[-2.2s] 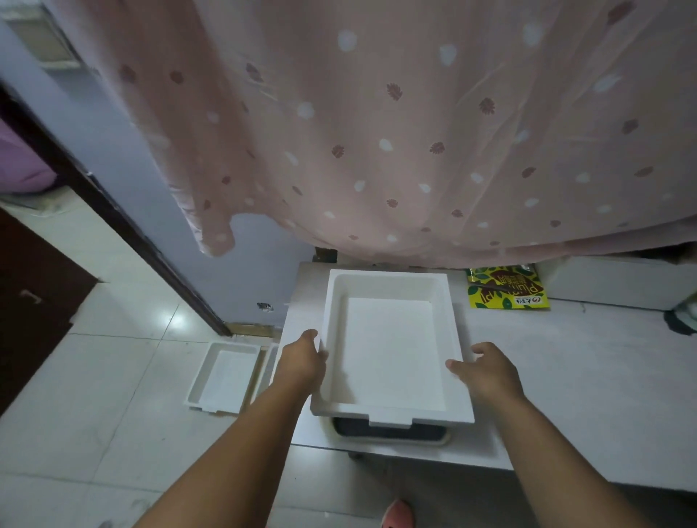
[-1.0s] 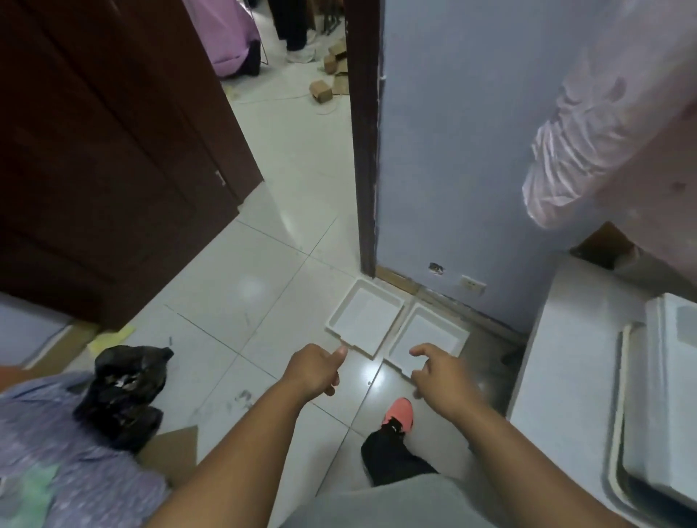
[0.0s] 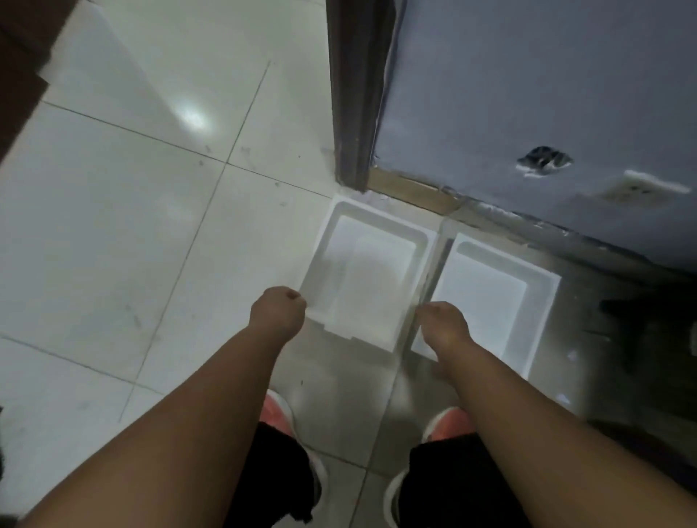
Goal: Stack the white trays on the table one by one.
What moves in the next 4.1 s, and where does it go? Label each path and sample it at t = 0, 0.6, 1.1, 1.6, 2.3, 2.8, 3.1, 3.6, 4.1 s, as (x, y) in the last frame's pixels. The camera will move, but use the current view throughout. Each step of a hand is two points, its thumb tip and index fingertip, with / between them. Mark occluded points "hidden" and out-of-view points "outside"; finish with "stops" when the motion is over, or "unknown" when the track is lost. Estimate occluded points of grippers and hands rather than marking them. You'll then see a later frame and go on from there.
white plastic tray: (366, 272) (365, 279) (384, 269) hidden hidden hidden hidden hidden hidden
left hand: (300, 306)/(307, 313) (313, 287)/(305, 287) (230, 283)/(238, 296) unknown
right hand: (412, 311)/(412, 316) (418, 299)/(418, 294) (535, 325)/(509, 314) unknown

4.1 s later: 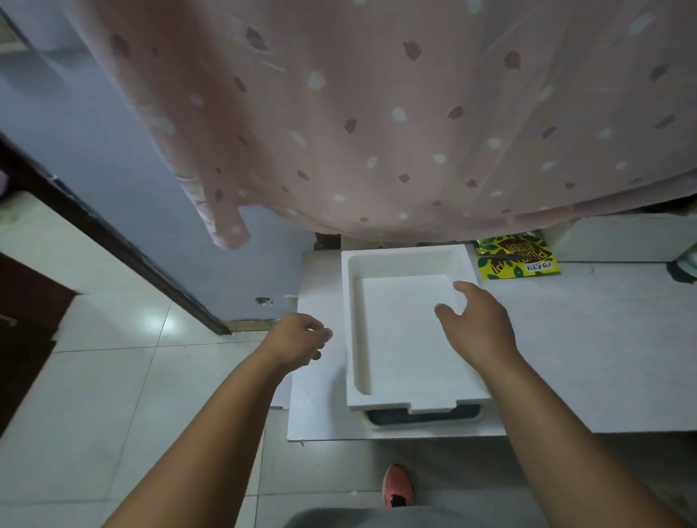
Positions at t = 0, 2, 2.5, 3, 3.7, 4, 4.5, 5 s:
white plastic tray: (280, 392) (296, 372) (257, 370) (110, 304) outside (300, 244) (434, 322) (427, 329)
left hand: (325, 332)/(322, 341) (259, 394)/(262, 395) unknown
right hand: (442, 303)/(458, 282) (321, 400)/(324, 401) (284, 396)/(282, 397) (162, 336)/(156, 342) (158, 277)/(153, 275) (432, 337)/(440, 356) (525, 346)/(542, 372) (511, 327)/(518, 347)

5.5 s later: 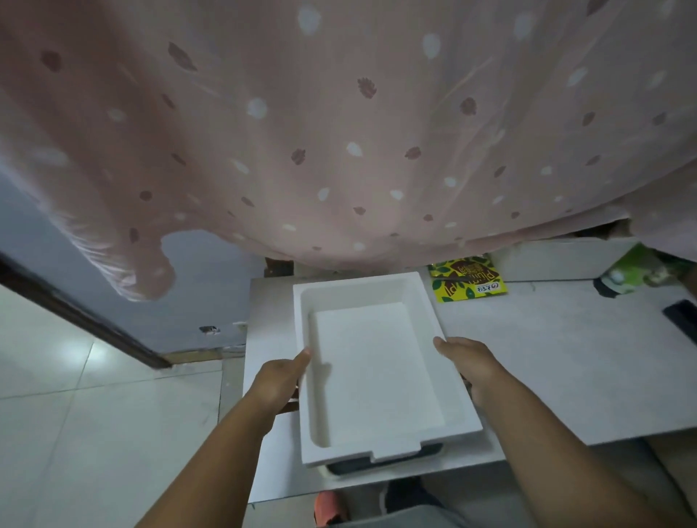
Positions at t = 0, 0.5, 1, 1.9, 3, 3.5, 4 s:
white plastic tray: (379, 368) (379, 354) (379, 366) stops
left hand: (309, 346)/(307, 378) (309, 336)/(306, 363) (312, 355)/(310, 377) (305, 352)/(292, 369) (306, 347)/(297, 374) (322, 324)/(298, 286) (323, 327)/(300, 288)
right hand: (433, 341)/(436, 347) (435, 325)/(438, 329) (432, 337)/(433, 337) (439, 325)/(438, 334) (439, 327)/(440, 328) (411, 299)/(415, 267) (408, 300)/(415, 267)

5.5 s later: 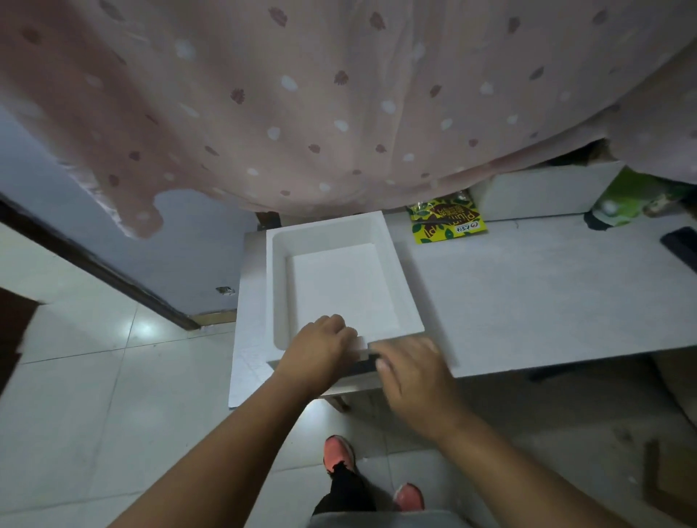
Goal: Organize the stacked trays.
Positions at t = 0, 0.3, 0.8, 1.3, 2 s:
white plastic tray: (340, 286) (336, 284) (329, 285) (331, 283) (327, 273)
left hand: (345, 364)/(340, 353) (347, 345)/(343, 345) (348, 342)/(354, 340) (336, 331)/(337, 333) (356, 318)/(343, 307)
right hand: (382, 360)/(373, 346) (371, 395)/(364, 359) (362, 382)/(356, 332) (368, 378)/(355, 328) (361, 378)/(355, 335)

